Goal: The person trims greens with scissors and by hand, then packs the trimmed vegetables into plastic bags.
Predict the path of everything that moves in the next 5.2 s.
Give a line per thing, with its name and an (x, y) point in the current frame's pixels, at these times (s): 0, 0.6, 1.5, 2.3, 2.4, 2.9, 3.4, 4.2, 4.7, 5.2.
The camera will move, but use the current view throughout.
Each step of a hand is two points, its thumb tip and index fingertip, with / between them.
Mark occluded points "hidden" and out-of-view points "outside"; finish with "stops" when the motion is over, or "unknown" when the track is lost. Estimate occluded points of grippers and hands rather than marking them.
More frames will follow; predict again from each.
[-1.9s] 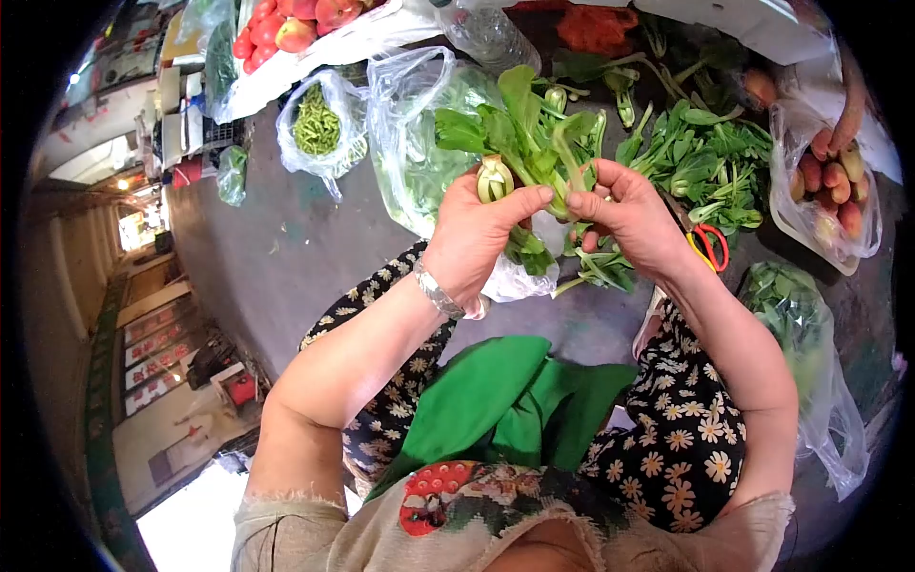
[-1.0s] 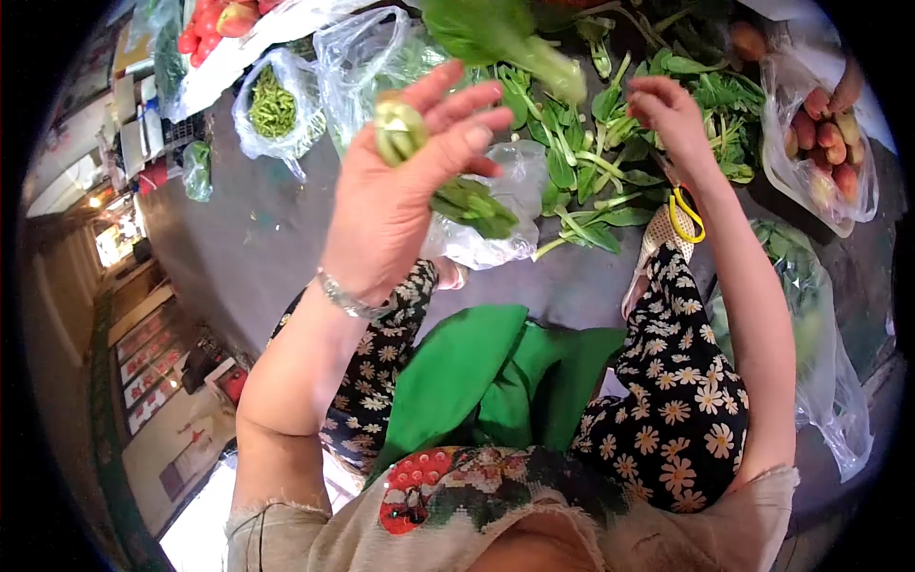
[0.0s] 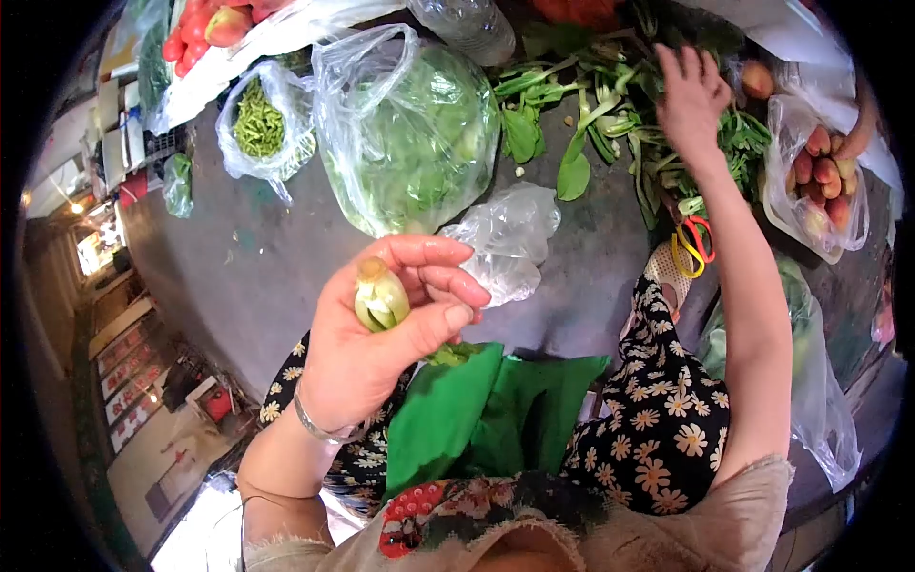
small bok choy with pale base: (393, 307) (407, 321) (526, 247) (511, 255) (510, 244) (520, 258) (507, 253) (509, 255) (514, 252) (541, 286)
long slender bok choy: hidden hidden (554, 166) (520, 166) (522, 160) (560, 140) (556, 142) (572, 136) (557, 197) (548, 210)
pile of loose green leaves: (658, 129) (658, 107) (767, 173) (762, 168) (784, 218) stops
left hand: (468, 309)/(458, 250) (472, 337)/(479, 279) (599, 240)/(568, 192) (589, 231)/(571, 196) (584, 222)/(564, 190) (583, 228)/(558, 199) (565, 220)/(535, 204) (572, 231)/(552, 183) (580, 256)/(567, 222) (583, 253)/(581, 225)
right hand: (671, 96)/(661, 49) (570, 104)/(564, 94) (612, 253)/(608, 210) (705, 152)/(717, 107) (658, 181)/(646, 143) (617, 244)/(595, 228) (584, 251)/(560, 236) (602, 240)/(579, 224) (594, 208)/(568, 218) (673, 155)/(632, 139)

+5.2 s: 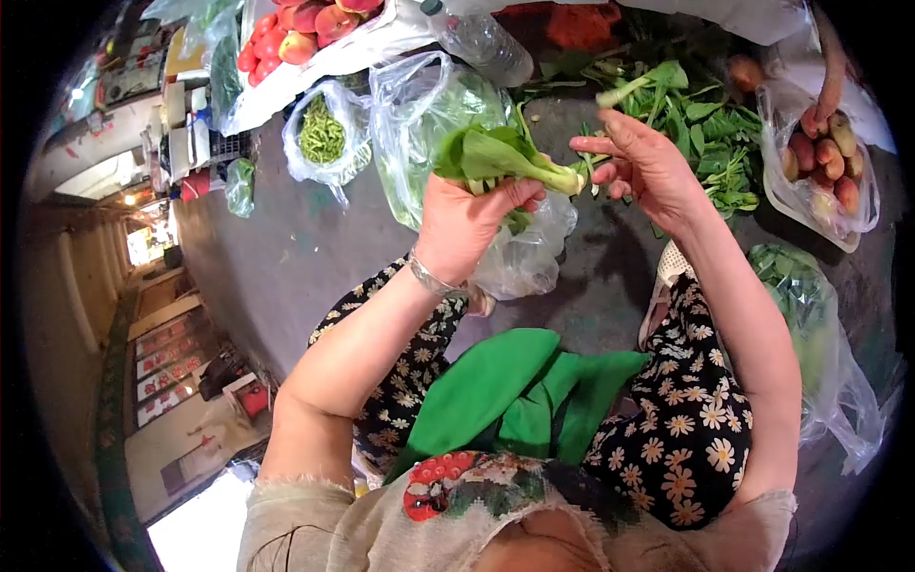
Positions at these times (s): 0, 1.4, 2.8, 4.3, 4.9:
small bok choy with pale base: (512, 212) (440, 170) (487, 197) (515, 212) (511, 213)
long slender bok choy: (512, 157) (540, 169) hidden hidden hidden
scissors with red and yellow handles: (705, 228) (705, 228) (673, 241) (605, 235) (627, 216)
left hand: (539, 185)/(540, 169) (474, 152)/(471, 131) (503, 173)/(523, 177) (538, 201)/(549, 218) (501, 163)/(537, 157)
right hand: (613, 118)/(596, 119) (602, 154)/(588, 131) (662, 246)/(683, 244) (596, 287)/(613, 246) (634, 237)/(645, 221)

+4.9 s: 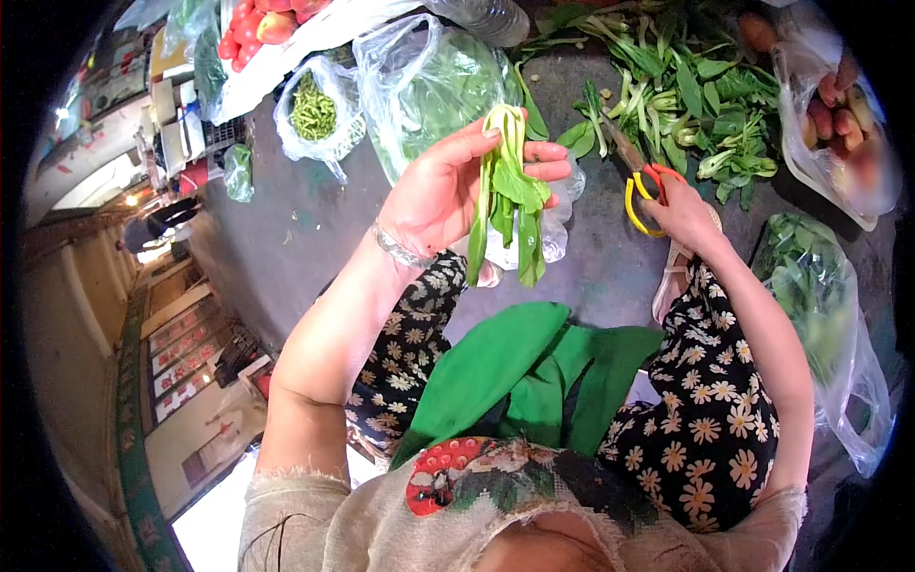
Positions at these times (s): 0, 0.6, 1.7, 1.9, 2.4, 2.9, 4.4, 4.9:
small bok choy with pale base: (508, 179) (507, 174) (572, 144) (583, 124) (577, 123) (671, 92) (694, 81) (811, 544)
scissors with red and yellow handles: (639, 179) (644, 193) (645, 201) stops
left hand: (492, 123)/(534, 115) (496, 128)/(527, 110) (496, 171)/(499, 151) (495, 169)/(498, 158) (523, 177)/(512, 156) (546, 223)/(547, 213) (527, 206)/(551, 145) (504, 291)/(518, 253)
right hand: (646, 201)/(658, 185) (645, 218)/(655, 203) (632, 138)/(621, 121) (642, 127)/(633, 112) (639, 133)/(628, 122) (668, 115)/(655, 107) (690, 137)/(678, 122) unknown

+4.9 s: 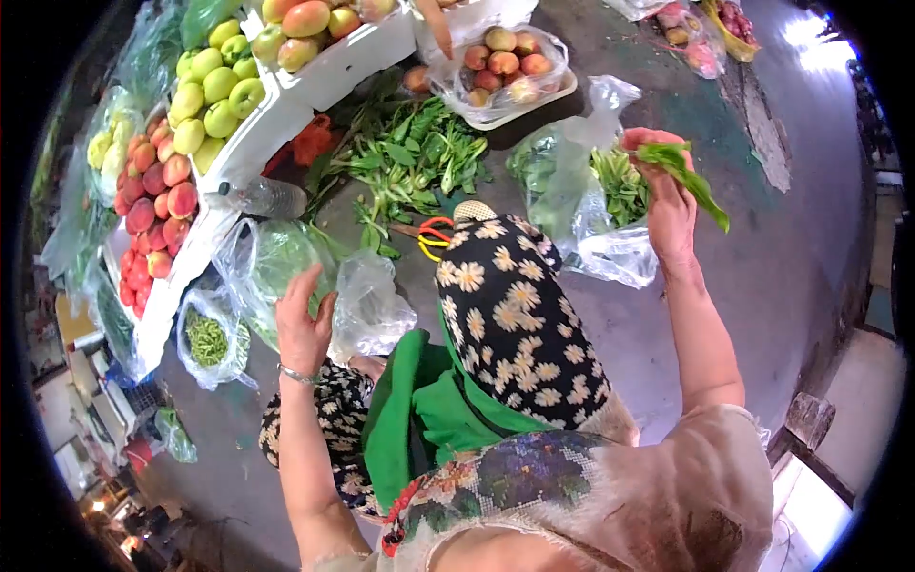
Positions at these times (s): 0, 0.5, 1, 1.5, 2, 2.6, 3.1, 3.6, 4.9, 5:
clear plastic bag of trimmed greens: (583, 189) (593, 194) (599, 206) (600, 222) (617, 220) (616, 227) (617, 219) (623, 223) stops
left hand: (331, 298)/(319, 269) (408, 399)/(392, 378) (440, 429)/(429, 408) (447, 425)/(436, 406) (622, 251)/(667, 170) (645, 121)/(646, 120) (650, 105)/(653, 110) (655, 110)/(658, 117) (658, 119)/(660, 123) (652, 117)/(654, 122)
right hand: (648, 155)/(639, 140) (620, 223)/(629, 202) (640, 272)/(639, 266) (679, 275)/(678, 274) (693, 277)/(690, 271) (595, 194)/(593, 162) (583, 237)/(574, 220) (601, 187)/(606, 167) (643, 227)/(640, 202) (645, 227)/(638, 207)

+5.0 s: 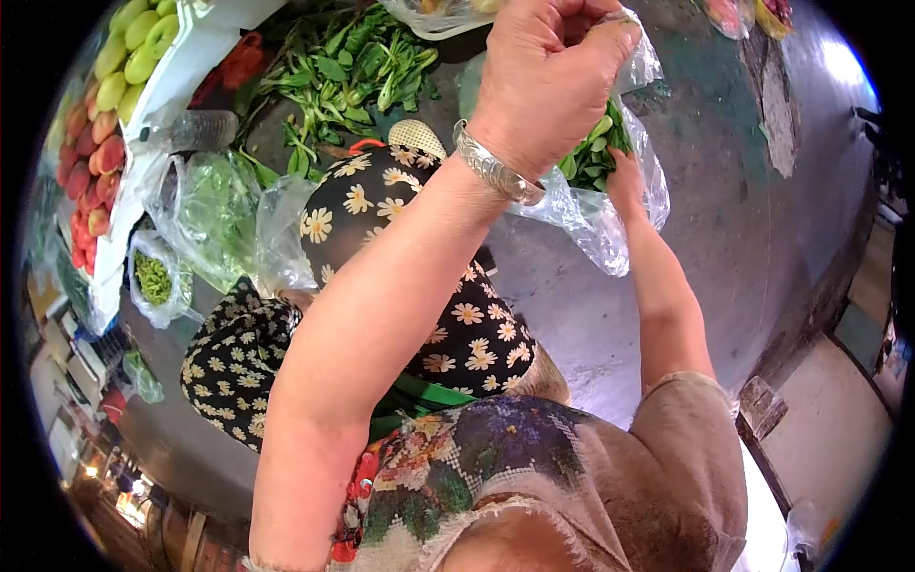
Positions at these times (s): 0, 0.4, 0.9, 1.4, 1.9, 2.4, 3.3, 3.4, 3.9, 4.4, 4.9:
clear plastic bag of trimmed greens: (589, 157) (590, 164) (606, 162) (601, 147) (605, 146) (603, 145) (584, 150) (583, 151) (585, 151) (592, 153) (595, 152)
left hand: (629, 27)/(633, 34) (629, 27)/(631, 31) (631, 28)/(632, 29) (595, 8)/outside (597, 13)/outside (596, 18)/outside (602, 18)/outside (602, 18)/outside (606, 16)/outside (606, 18)/outside (605, 21)/outside
right hand: (615, 172)/(611, 148) (629, 181)/(623, 160) (657, 174)/(651, 143) (513, 133)/(514, 95) (511, 118)/(524, 84) (579, 90)/(579, 80) (581, 71)/(579, 76) (579, 69)/(576, 73) (578, 66)/(580, 64) (590, 113)/(587, 96) (593, 108)/(594, 103)

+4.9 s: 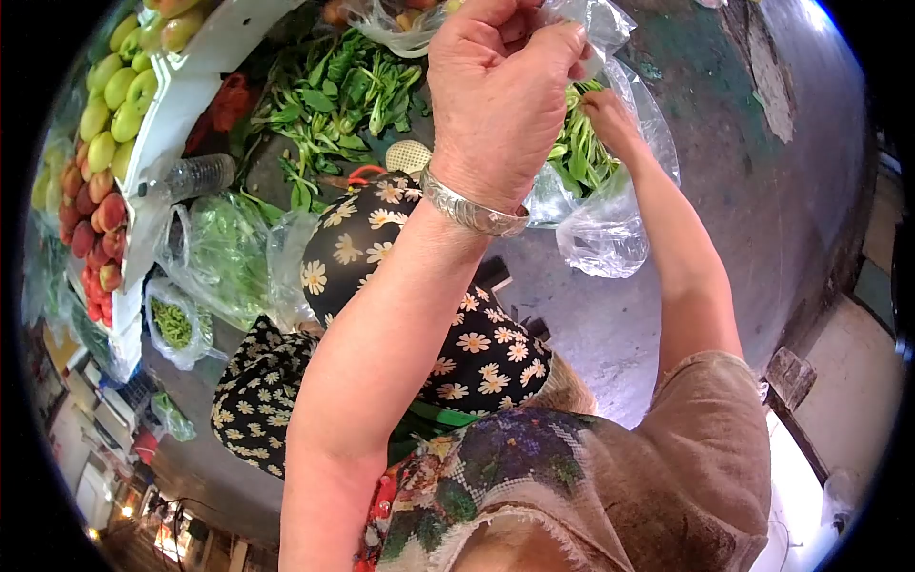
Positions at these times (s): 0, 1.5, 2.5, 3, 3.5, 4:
clear plastic bag of trimmed greens: (592, 154) (591, 150) (556, 146) (584, 169) (562, 177) (548, 186)
left hand: (576, 25)/outside (559, 16)/outside (529, 37)/(533, 32) (623, 117)/(599, 71) (597, 228)/(624, 214) (556, 308)/(578, 292)
right hand: (584, 105)/(585, 99) (585, 132)/(581, 135) (594, 181)/(599, 132) (665, 199)/(663, 191) (650, 253)/(729, 171) (522, 235)/(513, 205)

